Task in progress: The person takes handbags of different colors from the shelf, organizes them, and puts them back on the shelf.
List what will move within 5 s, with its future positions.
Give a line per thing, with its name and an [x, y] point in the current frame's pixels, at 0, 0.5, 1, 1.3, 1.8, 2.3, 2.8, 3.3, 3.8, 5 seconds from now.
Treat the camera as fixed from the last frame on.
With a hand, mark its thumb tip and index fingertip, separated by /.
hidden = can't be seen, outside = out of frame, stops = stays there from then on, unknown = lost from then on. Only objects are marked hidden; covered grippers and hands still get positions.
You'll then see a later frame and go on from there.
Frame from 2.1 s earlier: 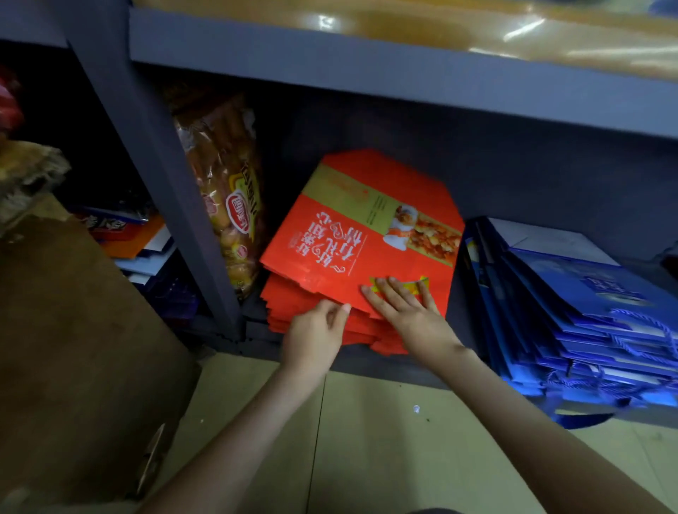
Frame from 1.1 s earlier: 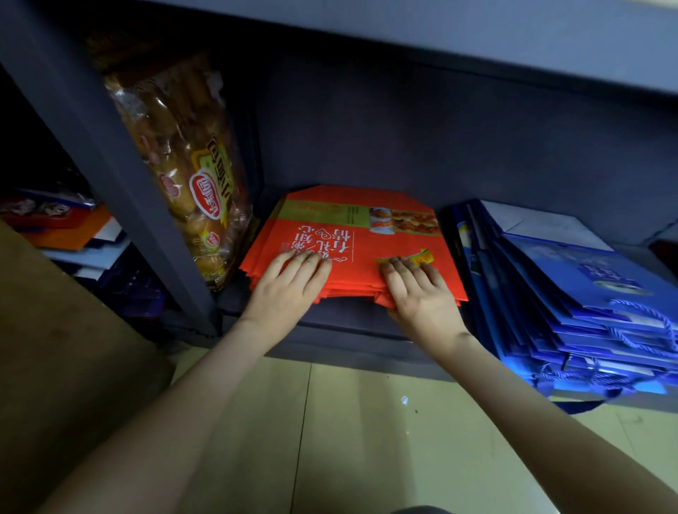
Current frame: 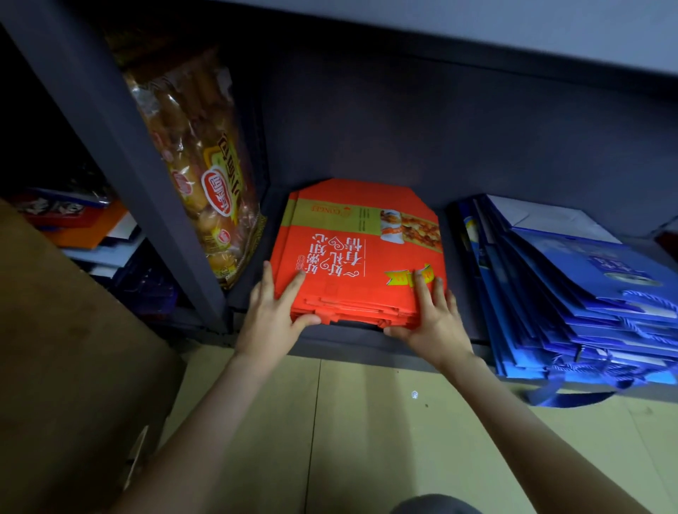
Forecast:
stack of red tote bags: [359, 252] [360, 254] [350, 251] [344, 250] [337, 253] stops
stack of blue gift bags: [572, 284] [572, 284] [572, 284] [572, 284] [572, 284] [576, 285] [591, 293] [647, 301] [637, 295] [641, 303]
left hand: [320, 317]/[299, 268] [330, 288]/[300, 281] [346, 318]/[344, 288] [343, 306]/[348, 278] [572, 318]/[548, 245] [587, 349]/[638, 318] [557, 391]/[624, 328] [649, 362]/[650, 296] [610, 368]/[533, 289] [597, 369]/[637, 322]
right hand: [383, 326]/[422, 266] [411, 295]/[446, 264] [401, 300]/[436, 268] [402, 304]/[426, 273] outside outside/[653, 325] outside outside outside/[652, 319] [645, 367]/outside

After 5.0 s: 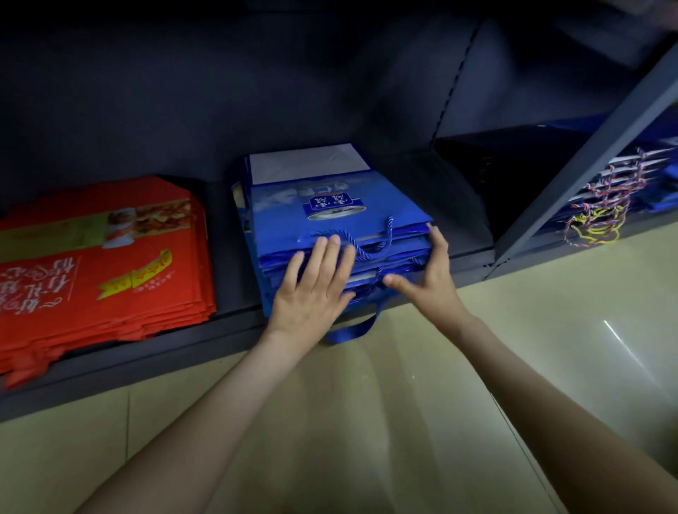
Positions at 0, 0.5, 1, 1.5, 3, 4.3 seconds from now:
stack of blue gift bags: [334, 223] [333, 221] [338, 161] [336, 153] [326, 220] [313, 220]
left hand: [353, 292]/[346, 240] [285, 286]/[348, 272] [296, 236]/[361, 206] [310, 260]/[307, 244] [334, 264]/[309, 228] [296, 229]/[245, 203]
right hand: [380, 276]/[422, 227] [380, 303]/[414, 256] [357, 292]/[344, 254] [394, 244]/[410, 212] [401, 197]/[406, 196] [365, 223]/[358, 203]

